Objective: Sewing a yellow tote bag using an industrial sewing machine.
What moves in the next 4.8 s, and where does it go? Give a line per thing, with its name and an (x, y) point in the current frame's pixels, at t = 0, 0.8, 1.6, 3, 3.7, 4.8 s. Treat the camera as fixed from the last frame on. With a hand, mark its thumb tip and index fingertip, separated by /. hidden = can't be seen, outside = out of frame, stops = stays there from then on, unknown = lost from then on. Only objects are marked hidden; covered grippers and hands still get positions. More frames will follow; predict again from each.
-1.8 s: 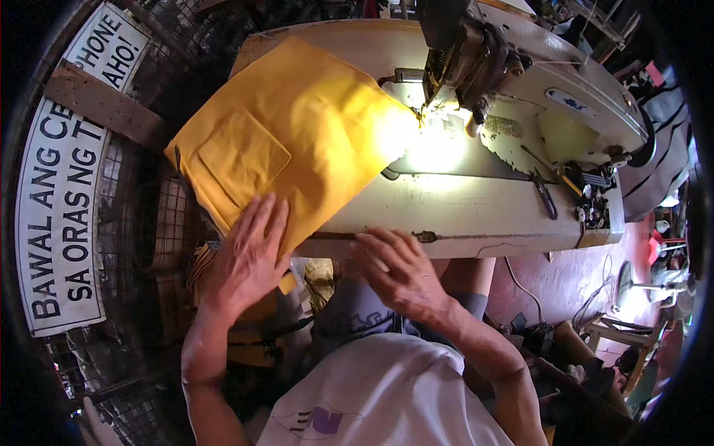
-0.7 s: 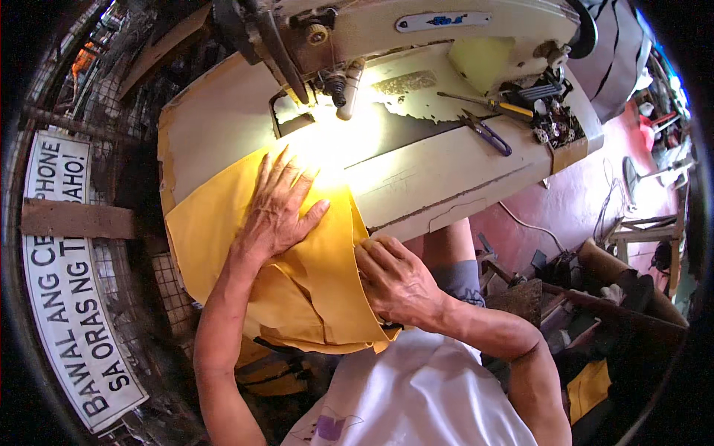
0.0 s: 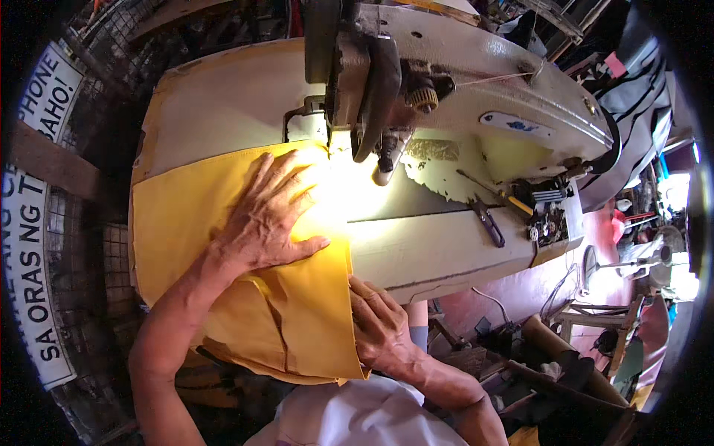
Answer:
yellow tote bag: (257, 259) (247, 241) (247, 245) (248, 239) (237, 237) (227, 238)
left hand: (324, 238)/(320, 188) (322, 284)/(317, 241) (320, 288)/(317, 248) (320, 313)/(337, 282) (306, 292)/(316, 268) (277, 267)/(305, 249)
right hand: (349, 333)/(338, 300) (347, 331)/(346, 314) (345, 341)/(337, 317) (350, 320)/(348, 295) (369, 305)/(364, 290) (326, 300)/(333, 256)

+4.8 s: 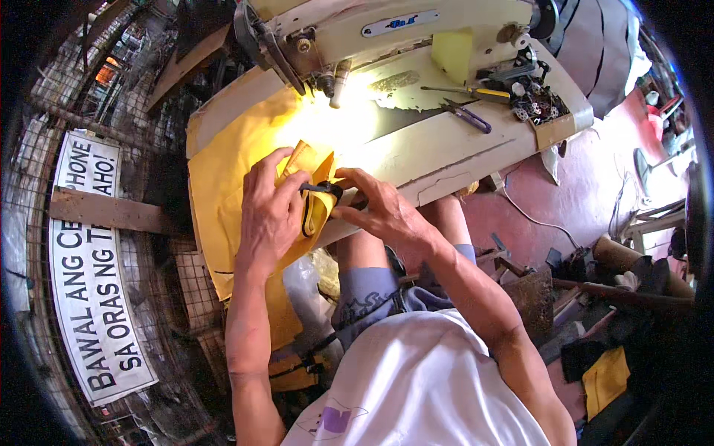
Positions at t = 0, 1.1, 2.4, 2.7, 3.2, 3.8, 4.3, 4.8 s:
yellow tote bag: (254, 181) (254, 180) (254, 178) (255, 178) (256, 178) (261, 181) (266, 182) (272, 181)
left hand: (295, 194)/(307, 171) (292, 200)/(293, 172) (307, 198)/(314, 169) (320, 215)/(321, 181) (325, 228)/(314, 178) (313, 231)/(318, 197) (316, 211)/(330, 198) (350, 238)/(351, 206)
right hand: (340, 213)/(339, 179) (334, 215)/(337, 176) (354, 182)/(350, 169) (353, 226)/(351, 210) (339, 249)/(328, 227) (360, 215)/(369, 204) (364, 218)/(357, 219) (366, 226)/(359, 216)

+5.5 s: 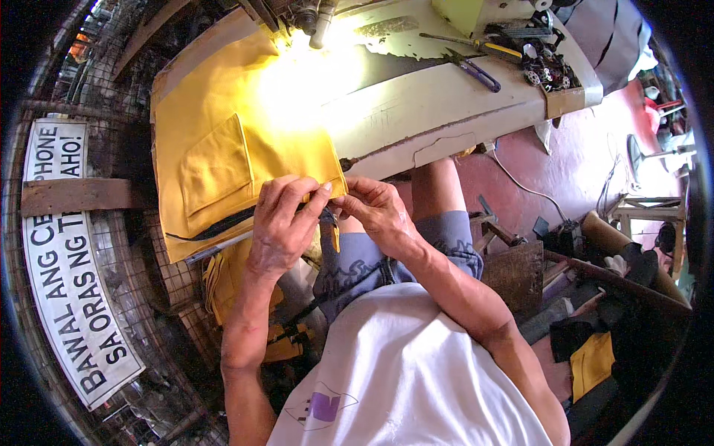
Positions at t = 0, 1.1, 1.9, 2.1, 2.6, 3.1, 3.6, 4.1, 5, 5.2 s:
yellow tote bag: (240, 139) (243, 140) (243, 140) (242, 138) (230, 139) (223, 142) (228, 140) (233, 126) (217, 116) (214, 118)
left hand: (313, 210)/(328, 183) (314, 214)/(328, 175) (327, 207)/(334, 173) (335, 214)/(336, 175) (329, 201)/(336, 169) (318, 196)/(313, 161) (308, 140)/(296, 109) (324, 138)/(306, 104) (315, 136)/(301, 110) (318, 133)/(303, 111)
right hand: (336, 201)/(327, 190) (341, 202)/(331, 189) (340, 207)/(333, 191) (347, 209)/(338, 197) (360, 197)/(353, 182) (366, 198)/(338, 176) (364, 208)/(345, 188) (358, 202)/(343, 186) (354, 173)/(331, 155) (354, 170)/(335, 154)

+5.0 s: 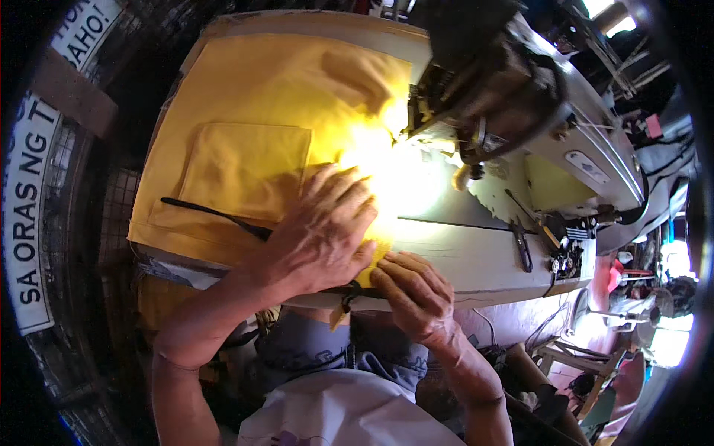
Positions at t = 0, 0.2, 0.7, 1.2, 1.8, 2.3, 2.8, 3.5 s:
yellow tote bag: (279, 145) (270, 142) (270, 146) (292, 145) (254, 162) (245, 168) (244, 165) (250, 168)
black sewing machine handwheel: (634, 214) (634, 214) (634, 214) (639, 202) (636, 196) (634, 195) (635, 198) (638, 204)
left hand: (373, 242)/(374, 205) (376, 240)/(375, 206) (384, 233)/(381, 176) (356, 233)/(361, 178) (300, 261)/(321, 206) (347, 182)/(357, 134) (356, 107)/(373, 79) (315, 373)/(342, 356)
right hand: (388, 296)/(379, 272) (388, 293)/(383, 273) (571, 244)/(603, 222) (643, 203)/(640, 196) (628, 213)/(622, 207) (625, 211)/(618, 209) (626, 210)/(617, 211) (537, 242)/(554, 234)

